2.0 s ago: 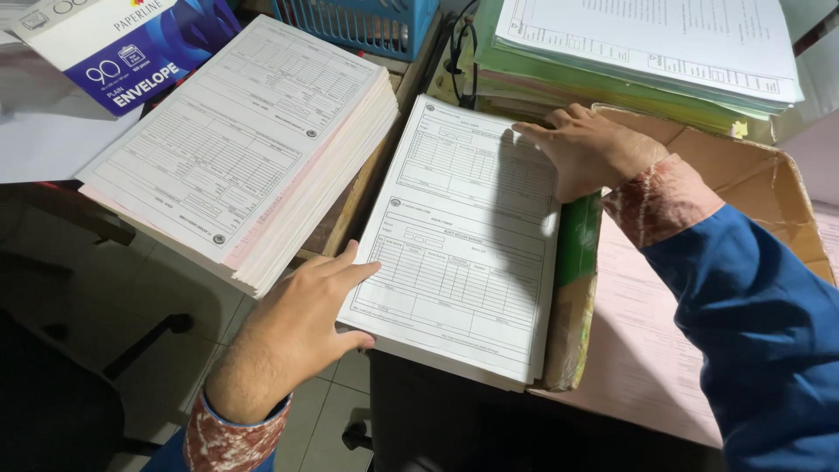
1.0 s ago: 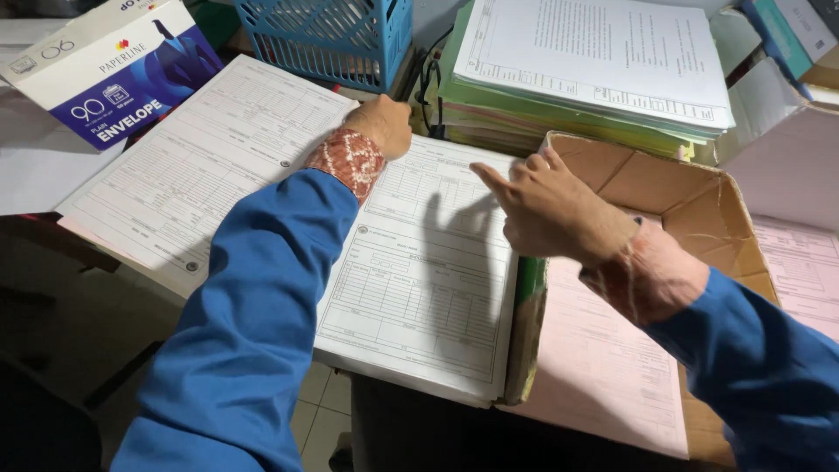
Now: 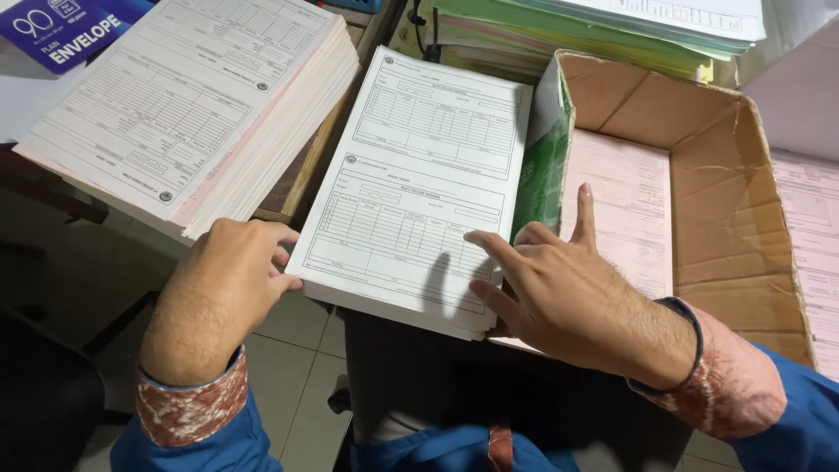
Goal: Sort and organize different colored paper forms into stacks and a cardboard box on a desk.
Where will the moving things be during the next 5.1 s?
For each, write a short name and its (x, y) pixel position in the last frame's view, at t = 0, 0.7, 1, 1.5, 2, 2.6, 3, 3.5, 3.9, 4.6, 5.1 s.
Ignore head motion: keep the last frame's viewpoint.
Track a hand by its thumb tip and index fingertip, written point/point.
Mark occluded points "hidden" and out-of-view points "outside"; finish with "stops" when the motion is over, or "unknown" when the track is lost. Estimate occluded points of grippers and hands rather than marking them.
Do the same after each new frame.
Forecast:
pink form with faint print: (616, 236) (616, 236) (604, 258) (695, 306) (797, 389) outside outside outside (829, 275) stops
left hand: (298, 288)/(306, 254) (611, 434)/(622, 402) (560, 370)/(590, 340) (730, 446)/(759, 422) outside outside outside (795, 453)/outside (799, 380)/(820, 351) (789, 370)/(788, 360) (776, 373)/(797, 347)
right hand: (469, 293)/(468, 236) (618, 367)/(618, 311) (645, 390)/(626, 363) outside outside outside outside outside outside outside outside

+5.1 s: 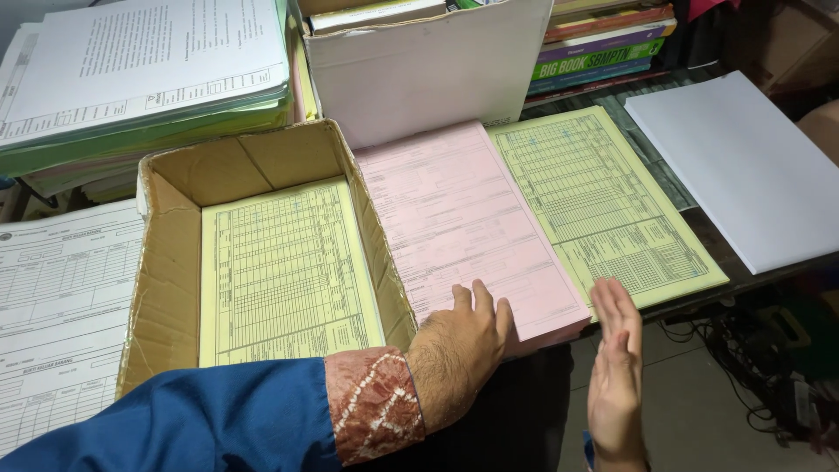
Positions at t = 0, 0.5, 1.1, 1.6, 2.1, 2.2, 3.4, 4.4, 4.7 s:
pink form with faint print: (463, 233) (458, 233) (415, 235) stops
yellow printed form: (286, 286) (286, 286) (286, 286) (309, 296) (298, 322) (290, 332) (314, 357) (451, 306) (557, 284)
left hand: (487, 330)/(495, 296) (489, 330)/(496, 294) outside/(530, 468) outside/(312, 424) outside/(261, 467) outside outside (484, 464)/(479, 453) (576, 440)/(585, 397)
right hand: (625, 332)/(603, 280) (541, 341)/(568, 293) (528, 344)/(540, 307) (464, 408)/(496, 372) (376, 453)/(382, 434) (374, 451)/(377, 433) (414, 414)/(379, 423) (581, 386)/(587, 379) (701, 355)/(696, 318)

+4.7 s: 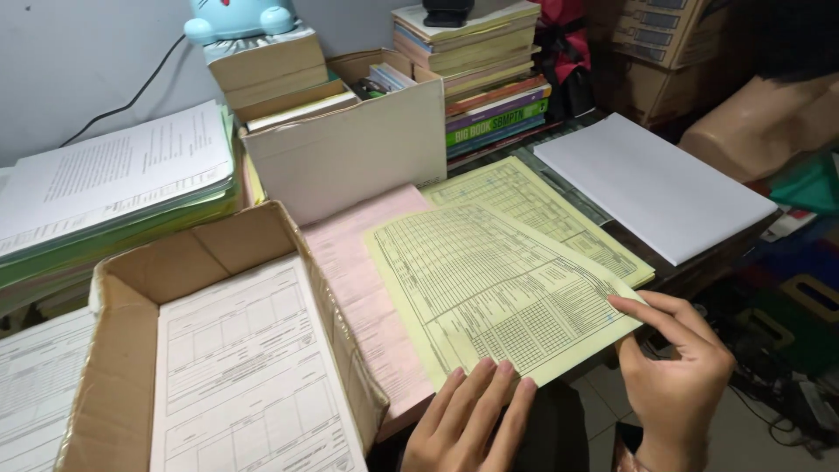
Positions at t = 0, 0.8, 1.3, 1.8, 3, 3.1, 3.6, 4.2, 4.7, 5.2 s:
yellow printed form: (498, 295) (542, 228) (545, 225) (543, 225) (519, 235) stops
left hand: (527, 422)/(532, 383) (585, 315)/(590, 308) (580, 303)/(573, 293) (571, 294)/(566, 292) (624, 277)/(598, 252) (577, 226)/(569, 217) (546, 163)/(497, 168) (541, 156)/(510, 151) (631, 222)/(613, 218) outside/(362, 443)
right hand: (636, 330)/(617, 295) (651, 268)/(655, 240) (650, 273)/(661, 242) (646, 269)/(653, 247) (644, 268)/(655, 252) (647, 273)/(655, 251) (648, 276)/(652, 253) (647, 275)/(643, 254) (645, 283)/(651, 254) (595, 350)/(618, 330)

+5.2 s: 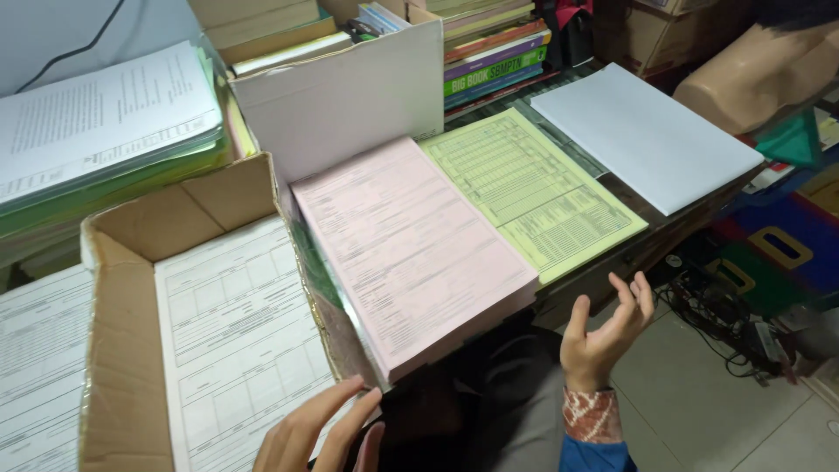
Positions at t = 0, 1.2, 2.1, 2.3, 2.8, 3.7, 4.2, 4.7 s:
white printed form: (243, 341) (190, 375) (180, 384) (173, 401) (184, 409) outside outside outside
left hand: (379, 411)/(382, 385) outside/(250, 470) outside outside outside outside outside outside
right hand: (589, 298)/(612, 279) (375, 424)/(377, 398) (357, 451)/(357, 407) (354, 436)/(346, 414) (375, 428)/(359, 430) outside outside outside

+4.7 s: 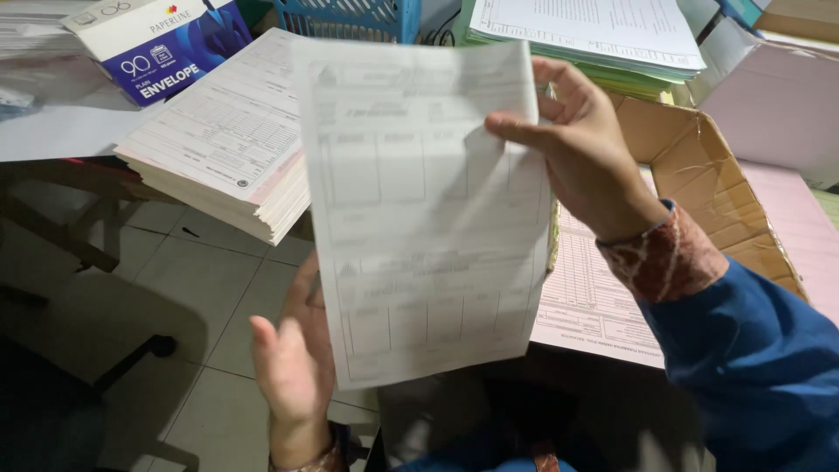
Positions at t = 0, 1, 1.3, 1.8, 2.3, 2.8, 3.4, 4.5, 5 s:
white printed form: (422, 216) (448, 175) (454, 176) (460, 171) (454, 175) (477, 192) (457, 177) stops
pink form with dense tables: (590, 282) (590, 282) (590, 282) (590, 282) (590, 282) (590, 282) (590, 282) (718, 290) outside
left hand: (278, 312)/(321, 247) (377, 271)/(380, 211) (368, 267)/(376, 179) (368, 269)/(392, 180) (436, 85)/(415, 67) (529, 128)/(504, 100) (550, 98)/(539, 79) (674, 354)/(732, 338) outside
right hand: (492, 128)/(507, 72) (491, 299)/(481, 237) (494, 299)/(487, 238) (499, 298)/(497, 237) (503, 295)/(503, 214) (507, 299)/(496, 211) (533, 333)/(544, 206) (751, 401)/(793, 402) outside

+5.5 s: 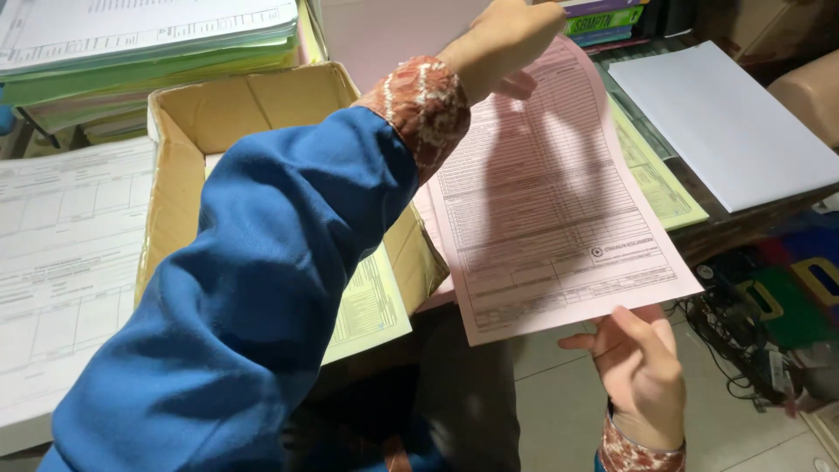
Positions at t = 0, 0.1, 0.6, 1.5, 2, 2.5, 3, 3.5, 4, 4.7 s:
pink form with dense tables: (544, 197) (528, 182) (474, 171) (466, 172) stops
yellow printed form: (361, 302) (361, 302) (361, 302) (288, 247) (279, 251) (276, 342) (478, 316) (648, 106) (589, 145) (587, 143)
left hand: (566, 6)/(532, 14) (551, 4)/(501, 8) (483, 317)/(520, 210) (347, 361)/(349, 338) (293, 354)/(300, 352) outside/(310, 463) (459, 452)/(459, 448) (629, 211)/(636, 197) (583, 239)/(583, 219) (573, 229)/(573, 221)
right hand: (619, 310)/(612, 307) (591, 285)/(597, 290) (554, 265)/(575, 245) (563, 266)/(588, 244) (448, 323)/(455, 297) (420, 371)/(384, 354) (586, 397)/(603, 365) (753, 209)/(737, 178) (699, 201)/(674, 173) (678, 215)/(689, 183)

